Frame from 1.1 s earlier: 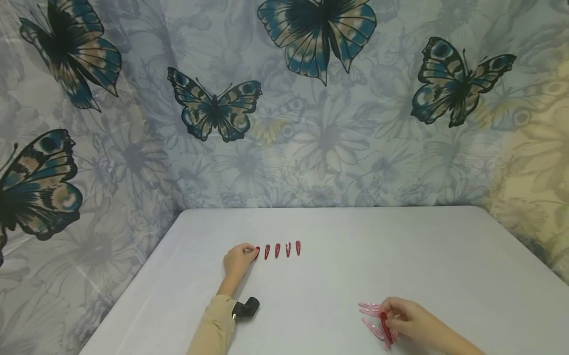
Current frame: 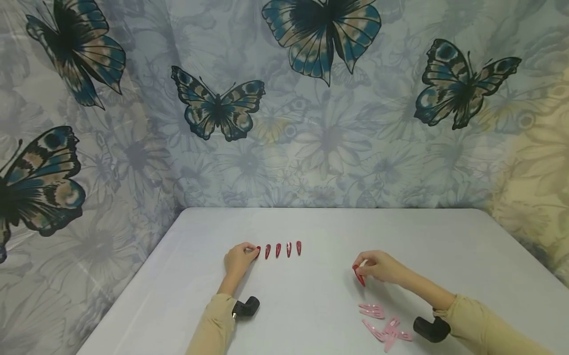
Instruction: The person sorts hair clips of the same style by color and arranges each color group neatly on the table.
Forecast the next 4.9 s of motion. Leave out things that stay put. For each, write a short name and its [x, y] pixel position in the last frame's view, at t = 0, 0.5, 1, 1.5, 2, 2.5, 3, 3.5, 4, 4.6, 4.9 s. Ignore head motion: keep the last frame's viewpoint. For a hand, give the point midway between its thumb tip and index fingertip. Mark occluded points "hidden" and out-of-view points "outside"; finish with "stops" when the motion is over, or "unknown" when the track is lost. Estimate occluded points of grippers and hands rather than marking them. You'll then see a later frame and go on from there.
red snap hair clip: [359, 276] [339, 268] [328, 242] [315, 242] [314, 245] [308, 248] stops
right hand: [363, 272] [347, 263] [336, 239] [323, 239] [323, 243] [317, 247] [318, 247] [319, 246] [325, 235] [345, 241] [363, 258]

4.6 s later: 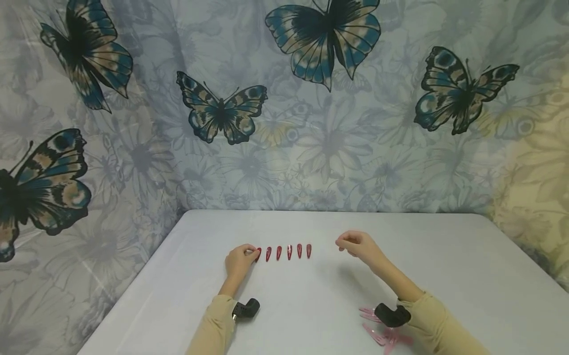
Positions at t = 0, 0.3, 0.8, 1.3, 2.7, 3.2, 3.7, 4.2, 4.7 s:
left hand: [265, 253] [265, 253] [265, 253] [266, 253] [266, 250] [300, 245] [351, 284] [375, 318] [386, 331]
right hand: [345, 244] [362, 260] [383, 278] [385, 294] [387, 314] [390, 317] [391, 321] stops

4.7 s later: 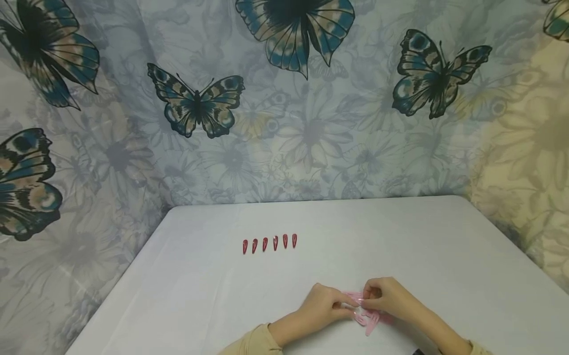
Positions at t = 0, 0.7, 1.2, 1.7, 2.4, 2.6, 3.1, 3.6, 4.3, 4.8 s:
pink snap hair clip: [359, 318] [360, 319] [359, 319] [358, 308] [356, 305] [355, 305] [346, 300] [332, 291] [309, 280] [286, 274]
pink snap hair clip: [356, 302] [356, 300] [356, 301] hidden hidden hidden [358, 311] stops
left hand: [366, 313] [366, 317] [362, 319] [359, 312] [360, 309] [358, 308] [352, 303] [342, 295] [317, 281] [295, 274]

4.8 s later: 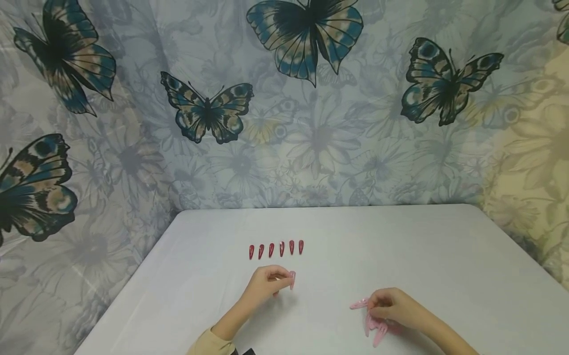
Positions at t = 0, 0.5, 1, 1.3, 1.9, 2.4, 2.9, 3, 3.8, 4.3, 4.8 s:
pink snap hair clip: [292, 280] [281, 270] [264, 264] [261, 264] [252, 270] [246, 276] stops
pink snap hair clip: [368, 323] [369, 324] [369, 323] [370, 324] [370, 321] [371, 321] [371, 320] [371, 321] [372, 313] [371, 308] [372, 305]
left hand: [301, 280] [289, 271] [271, 264] [267, 265] [256, 271] [251, 275] [250, 277] [250, 277] [254, 274] stops
right hand: [378, 314] [378, 312] [379, 315] [377, 314] [378, 310] [379, 311] [379, 310] [379, 310] [379, 305] [381, 304] [377, 298]

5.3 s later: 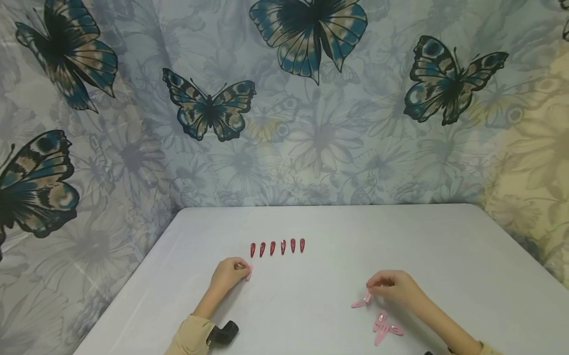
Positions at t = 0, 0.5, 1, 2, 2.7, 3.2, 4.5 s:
pink snap hair clip: [368, 297] [353, 285] [338, 279] [306, 269] [287, 270] [272, 273] [261, 270]
right hand: [376, 290] [358, 280] [345, 277] [314, 267] [293, 268] [279, 271] [269, 267]

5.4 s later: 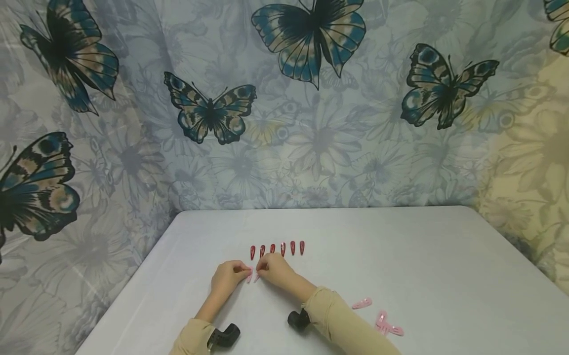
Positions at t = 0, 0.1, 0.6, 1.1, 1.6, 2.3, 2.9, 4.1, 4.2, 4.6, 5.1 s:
right hand: [265, 272] [265, 273] [265, 273] [265, 273] [265, 273] [288, 248] [339, 253] [375, 286] [376, 286] [379, 292] [378, 302]

